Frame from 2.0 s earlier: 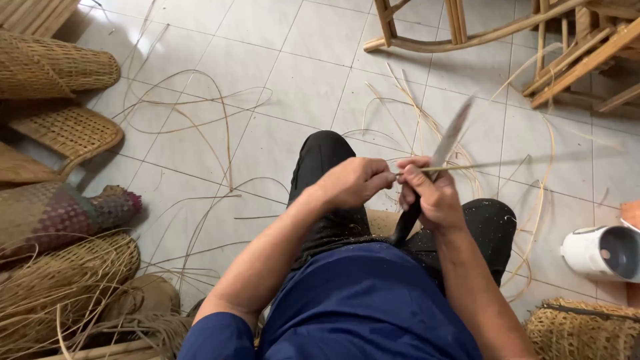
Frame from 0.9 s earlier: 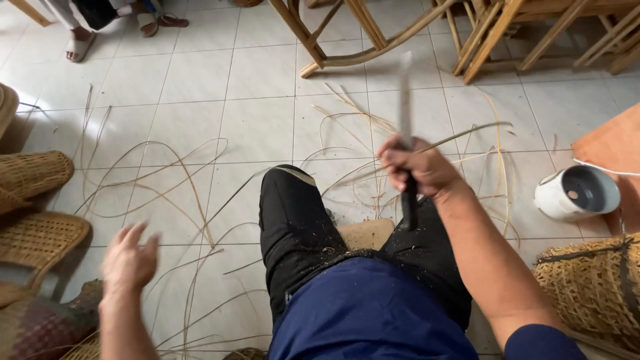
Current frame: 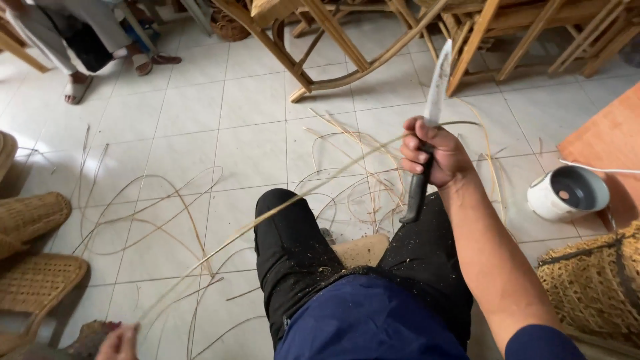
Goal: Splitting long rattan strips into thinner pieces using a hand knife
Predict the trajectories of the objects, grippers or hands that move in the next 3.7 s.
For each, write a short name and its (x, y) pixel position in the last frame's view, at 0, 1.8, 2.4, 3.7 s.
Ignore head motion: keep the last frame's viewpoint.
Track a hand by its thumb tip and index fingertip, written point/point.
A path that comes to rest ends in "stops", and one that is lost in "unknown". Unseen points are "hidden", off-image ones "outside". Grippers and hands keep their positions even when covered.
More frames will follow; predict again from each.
black-handled knife: (429, 130) (371, 154) (374, 160) (374, 169)
long thin rattan strip: (275, 211) (313, 229) (329, 226) (327, 236)
right hand: (423, 125)/(410, 126) (354, 163)/(346, 167) (351, 178)/(342, 179) (346, 193)/(341, 190)

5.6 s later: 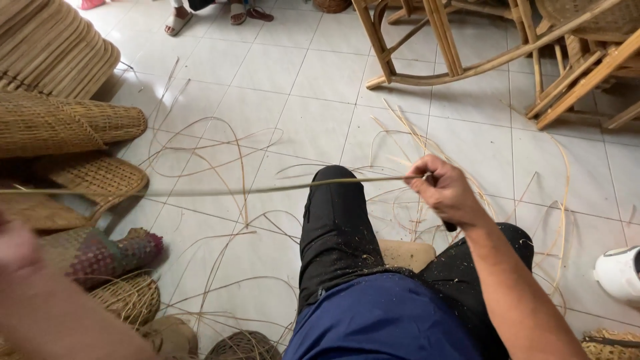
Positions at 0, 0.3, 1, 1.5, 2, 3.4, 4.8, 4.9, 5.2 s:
black-handled knife: (436, 188) (482, 169) (421, 192) (454, 211) (389, 221) (457, 235) (416, 217) (419, 196) (400, 188)
long thin rattan strip: (240, 191) (274, 198) (357, 210) (286, 219) (307, 210) (362, 242) (313, 208) (325, 189) (368, 193)
right hand: (408, 180)/(410, 178) (457, 177)/(456, 179) (416, 209)/(413, 210) (448, 232)/(441, 230) (400, 234)/(407, 238) (466, 257)/(472, 261) (427, 234)/(414, 233) (424, 217)/(412, 220) (408, 203)/(414, 220)

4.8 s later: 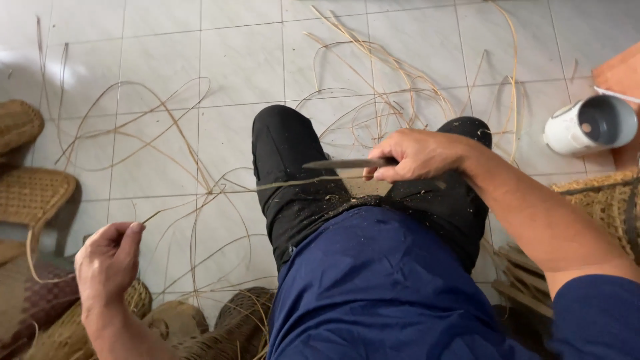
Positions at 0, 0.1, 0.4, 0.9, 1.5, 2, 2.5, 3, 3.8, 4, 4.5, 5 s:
black-handled knife: (368, 163) (362, 141) (335, 140) (339, 127) (363, 109) (389, 157) (348, 175) (346, 178) (408, 135) (360, 193) (404, 185) (363, 190)
long thin rattan strip: (260, 187) (262, 165) (304, 156) (302, 171) (320, 164) (312, 158) (333, 202) (339, 192) (324, 189) (325, 185) (331, 192) (316, 179)
left hand: (135, 227)/(133, 232) (152, 219)/(150, 214) (295, 178)/(285, 143) (283, 185)/(283, 186) (306, 189)/(317, 185) (307, 185)/(323, 172) (323, 226)/(338, 204) (336, 202)/(342, 202) (320, 200)/(326, 207) (317, 195)/(321, 206) (324, 202)/(329, 210) (316, 190)/(320, 195)
right hand: (383, 178)/(370, 180) (373, 162)/(363, 168) (348, 154)/(359, 170) (344, 153)/(349, 164) (349, 139)/(355, 148) (393, 161)/(369, 163) (356, 191)/(344, 167) (356, 192)/(343, 170) (405, 143)/(394, 120) (369, 202)/(348, 168) (385, 171)/(364, 131) (372, 207)/(345, 159)

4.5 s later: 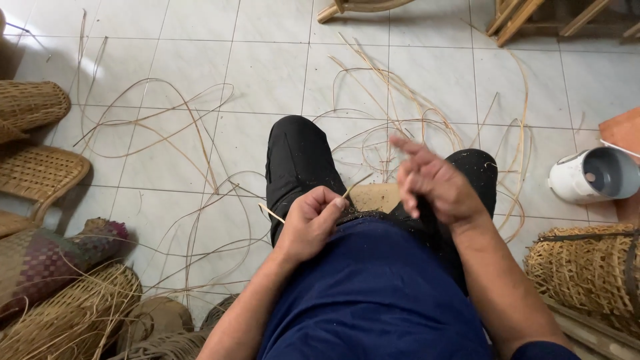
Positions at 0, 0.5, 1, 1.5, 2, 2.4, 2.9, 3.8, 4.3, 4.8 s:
black-handled knife: (422, 195) (381, 194) (425, 172) (381, 173) (357, 186) (412, 188) (427, 153) (465, 130) (392, 178) (359, 197)
long thin rattan strip: (348, 192) (336, 177) (348, 188) (356, 188) (362, 174) (353, 178) (367, 174) (355, 175) (358, 179) (358, 185)
left hand: (341, 201)/(343, 209) (334, 188)/(338, 193) (343, 199)/(344, 201) (346, 201)/(350, 208) (344, 199)/(345, 207) (341, 199)/(342, 207) (344, 202)/(344, 212) (333, 200)/(335, 198) (340, 208)/(343, 206) (341, 211)/(346, 209)
right hand: (406, 179)/(390, 137) (389, 211)/(367, 162) (412, 165)/(402, 130) (391, 188)/(374, 157) (377, 201)/(357, 175) (400, 185)/(379, 148) (421, 151)/(407, 117) (456, 126)/(451, 88) (389, 175)/(374, 144) (376, 209)/(358, 177)

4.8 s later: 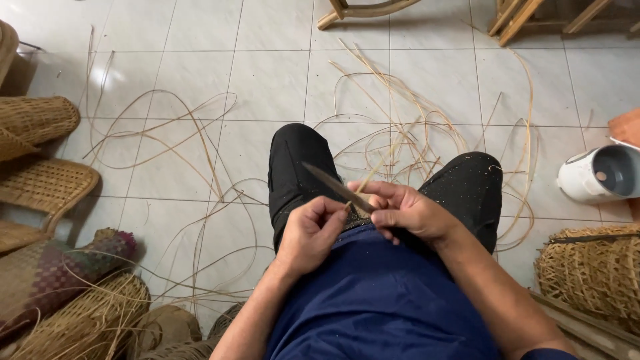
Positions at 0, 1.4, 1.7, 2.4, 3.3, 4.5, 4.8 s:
black-handled knife: (360, 202) (447, 137) (364, 202) (359, 199) (388, 177) (360, 208) (359, 208)
long thin rattan strip: (358, 190) (378, 175) (378, 176) (368, 181) (367, 185) (392, 172) (390, 175)
left hand: (342, 216)/(347, 214) (347, 212)/(352, 212) (352, 210)/(358, 211) (344, 203)/(344, 203) (341, 209)/(346, 208) (356, 209)/(357, 210) (352, 206)/(351, 213)
right hand: (377, 214)/(358, 182) (441, 153)/(426, 117) (375, 216)/(353, 185) (371, 207)/(353, 181) (392, 195)/(379, 159) (371, 219)/(352, 189) (369, 220)/(350, 189)

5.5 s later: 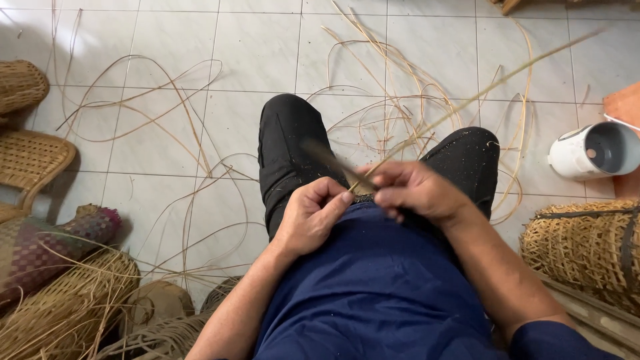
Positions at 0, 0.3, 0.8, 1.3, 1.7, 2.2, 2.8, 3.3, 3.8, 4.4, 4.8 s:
black-handled knife: (362, 181) (370, 171) (370, 173) (373, 181) (358, 185) (356, 185) (355, 181) (355, 181) (358, 181) (449, 124) (411, 165)
long thin rattan strip: (375, 168) (381, 159) (379, 159) (384, 167) (372, 159) (370, 161) (364, 163) (364, 164) (369, 163) (369, 173) (348, 161)
left hand: (351, 193)/(353, 202) (348, 198)/(350, 204) (352, 191)/(362, 182) (349, 202)/(359, 189) (353, 197)/(359, 199) (358, 193)/(355, 204) (358, 189)/(357, 196) (356, 190)/(359, 192) (352, 191)/(352, 192) (327, 208)/(332, 200) (331, 180)/(339, 170)
right hand: (383, 192)/(364, 160) (386, 178)/(368, 149) (379, 187)/(364, 161) (383, 197)/(364, 169) (368, 199)/(354, 167) (359, 199)/(352, 162) (362, 197)/(353, 156) (364, 197)/(354, 153) (365, 194)/(356, 156) (447, 132)/(441, 100) (422, 175)/(407, 142)

